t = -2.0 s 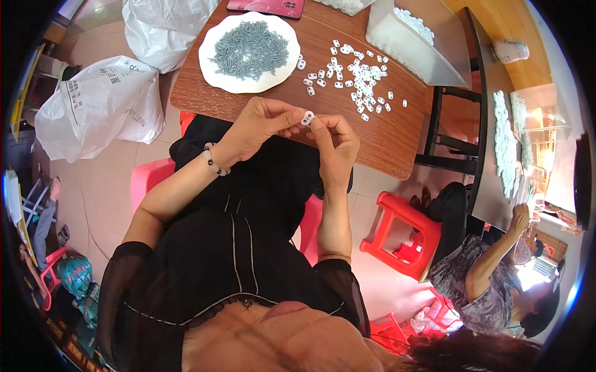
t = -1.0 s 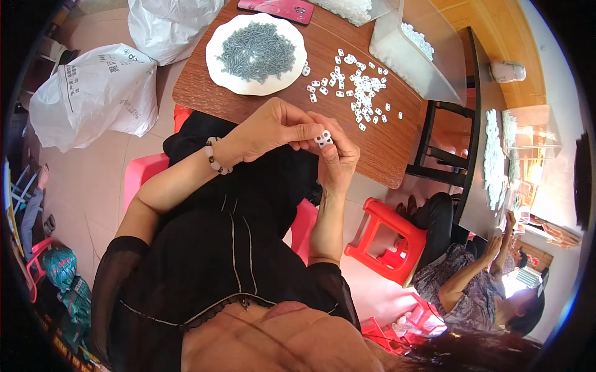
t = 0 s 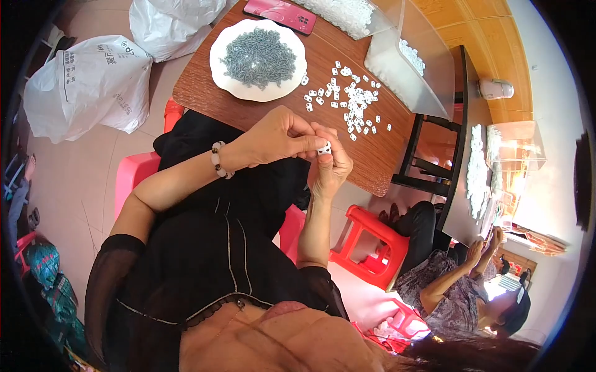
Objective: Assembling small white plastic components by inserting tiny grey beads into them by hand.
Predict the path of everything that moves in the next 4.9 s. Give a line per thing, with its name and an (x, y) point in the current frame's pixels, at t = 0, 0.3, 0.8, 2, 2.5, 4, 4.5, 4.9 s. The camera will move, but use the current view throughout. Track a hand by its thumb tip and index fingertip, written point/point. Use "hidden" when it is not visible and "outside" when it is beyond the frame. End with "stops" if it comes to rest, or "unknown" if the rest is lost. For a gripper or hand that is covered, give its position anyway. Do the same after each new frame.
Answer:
white two-hole plastic cap: (325, 145) (329, 143) (328, 144) (329, 133) (323, 127) (378, 113) hidden hidden
white two-hole plastic base: (324, 151) (328, 149) (328, 148) (329, 136) (324, 130) (378, 115) hidden hidden
left hand: (326, 142)/(318, 155) (324, 144)/(321, 153) (323, 144)/(325, 149) (324, 131)/(322, 140) (318, 125)/(320, 131) (312, 125)/(312, 135) (314, 129)/(313, 137) (314, 131)/(313, 138)
right hand: (324, 158)/(316, 131) (331, 155)/(321, 132) (329, 155)/(321, 132) (336, 143)/(323, 118) (338, 134)/(321, 113) (380, 114)/(381, 102) (428, 73)/(435, 74) (366, 75)/(364, 66)

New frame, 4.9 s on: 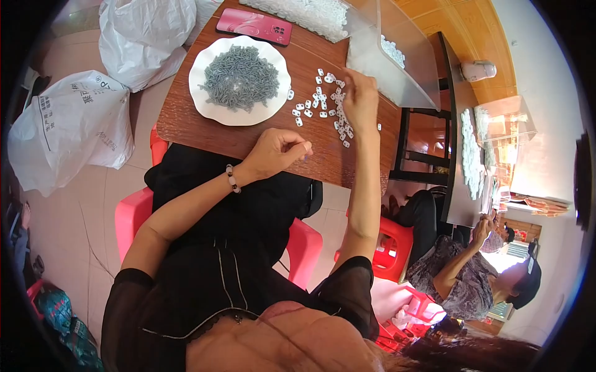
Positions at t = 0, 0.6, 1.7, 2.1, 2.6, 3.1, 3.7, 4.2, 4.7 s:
tiny grey pins: hidden hidden hidden hidden (265, 86) (277, 88) (271, 93) (259, 87) (270, 118)
left hand: (308, 147)/(308, 153) (309, 148)/(309, 154) (303, 154)/(302, 160) (299, 155)/(289, 163) (304, 152)/(296, 162) (270, 103)/(266, 90) (266, 98)/(264, 93) (253, 83)/(252, 84) (266, 115)/(264, 116)
right hand: (351, 80)/(349, 71) (330, 112)/(315, 92) (306, 103)/(305, 95) (272, 92)/(272, 84) (269, 85)/(271, 83) (284, 83)/(280, 93) (276, 87)/(275, 102) (268, 88)/(265, 88) (276, 124)/(281, 122)

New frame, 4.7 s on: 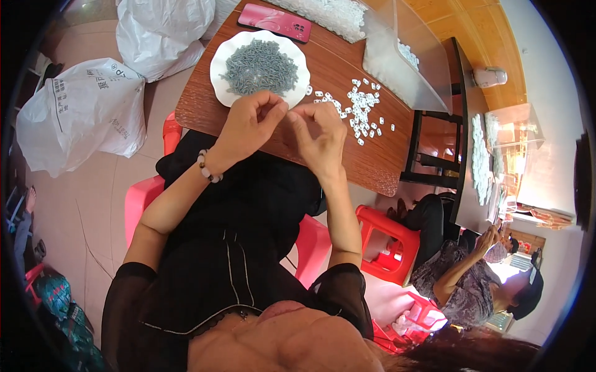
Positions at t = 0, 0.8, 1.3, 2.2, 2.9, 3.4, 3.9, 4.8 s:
white two-hole plastic base: hidden (316, 116) (316, 116) (313, 117) (322, 118) (310, 142) (307, 157) (303, 158)
tiny grey pins: (288, 110) (299, 154) hidden hidden hidden hidden (299, 156) (298, 158)
left hand: (284, 107)/(282, 108) (295, 155)/(293, 158) (293, 149)/(290, 153) (293, 151)/(290, 154) unknown
right hand: (294, 117)/(298, 114) (309, 158)/(313, 155) (321, 123)/(324, 117) (317, 120)/(321, 116) (321, 120)/(325, 116) (312, 143)/(312, 138) (309, 157)/(307, 160) (306, 159)/(304, 162)

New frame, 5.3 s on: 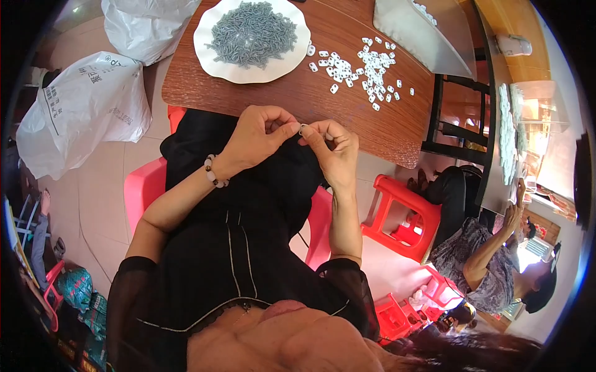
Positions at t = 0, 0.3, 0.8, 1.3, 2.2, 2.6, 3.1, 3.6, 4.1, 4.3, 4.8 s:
white two-hole plastic base: (303, 129) (308, 126) (308, 126) (306, 125) (322, 121) (321, 119) (330, 114) (328, 112) stops
tiny grey pins: (300, 128) (302, 125) (304, 126) (302, 126) (316, 119) (316, 116) (324, 111) (322, 109) stops
left hand: (297, 128)/(295, 129) (297, 120)/(299, 124) (297, 123)/(299, 126) (298, 123)/(299, 125) (278, 55)/(281, 47) (310, 57)/(310, 52) (294, 143)/(290, 142) (289, 129)/(285, 128) (295, 141)/(288, 146) (291, 146)/(278, 151) (263, 137)/(264, 130)
right hand: (307, 129)/(306, 133) (312, 125)/(310, 129) (314, 127)/(310, 131) (310, 127)/(307, 130) (327, 124)/(323, 127) (327, 120)/(322, 123) (337, 115)/(329, 119) (335, 114)/(328, 118) stops

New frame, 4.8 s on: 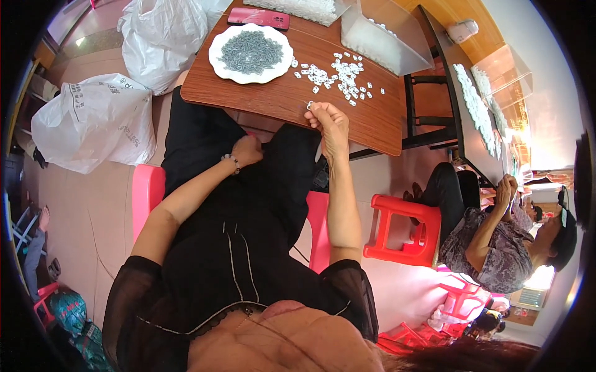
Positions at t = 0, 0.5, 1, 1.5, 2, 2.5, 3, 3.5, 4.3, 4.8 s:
white two-hole plastic base: (310, 105) (309, 104) (309, 107) (309, 105) (309, 108) (315, 113) (316, 112) (317, 112) stops
tiny grey pins: (305, 103) (304, 102) (304, 104) (304, 103) (305, 106) (310, 112) (311, 111) (312, 111) stops
left hand: (260, 153)/(261, 148) (272, 116)/(272, 117) (275, 114)/(272, 111) (285, 115)/(283, 108) (287, 132)/(286, 123) (270, 144)/(273, 142) (312, 76)/(317, 71) (320, 73)/(319, 70) (310, 93)/(311, 100) (310, 100)/(311, 108)
right hand: (315, 105)/(311, 108) (314, 105)/(310, 108) (314, 106)/(309, 109) (314, 106)/(309, 108) (316, 109)/(311, 112) (321, 112)/(316, 115) (322, 111)/(316, 115) (322, 111)/(317, 115) stops

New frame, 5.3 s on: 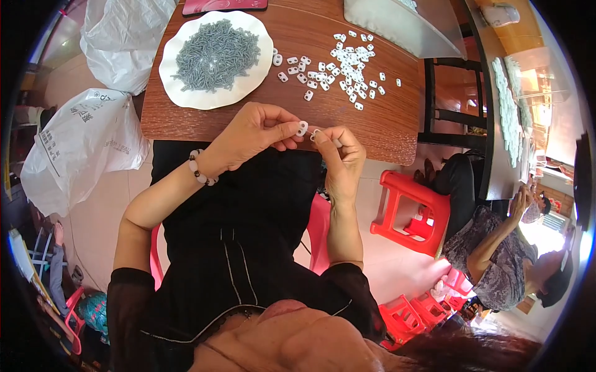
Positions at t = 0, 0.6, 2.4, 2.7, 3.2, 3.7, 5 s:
white two-hole plastic base: (315, 135) (314, 136) (320, 143) (317, 144) (316, 145) (318, 151) (316, 153)
white two-hole plastic cap: (302, 128) (302, 129) (311, 139) (310, 139) (308, 141) (313, 144) (314, 147)
left hand: (299, 126)/(303, 129) (299, 127)/(302, 130) (308, 138)/(309, 142) (308, 140)/(308, 144) (306, 142)/(305, 146) (310, 136)/(311, 151) (311, 146)/(310, 155)
right hand: (320, 136)/(317, 137) (319, 137)/(316, 137) (322, 146)/(317, 125) (309, 153)/(316, 125) (307, 156)/(310, 129) (312, 164)/(318, 137) (304, 164)/(312, 136)

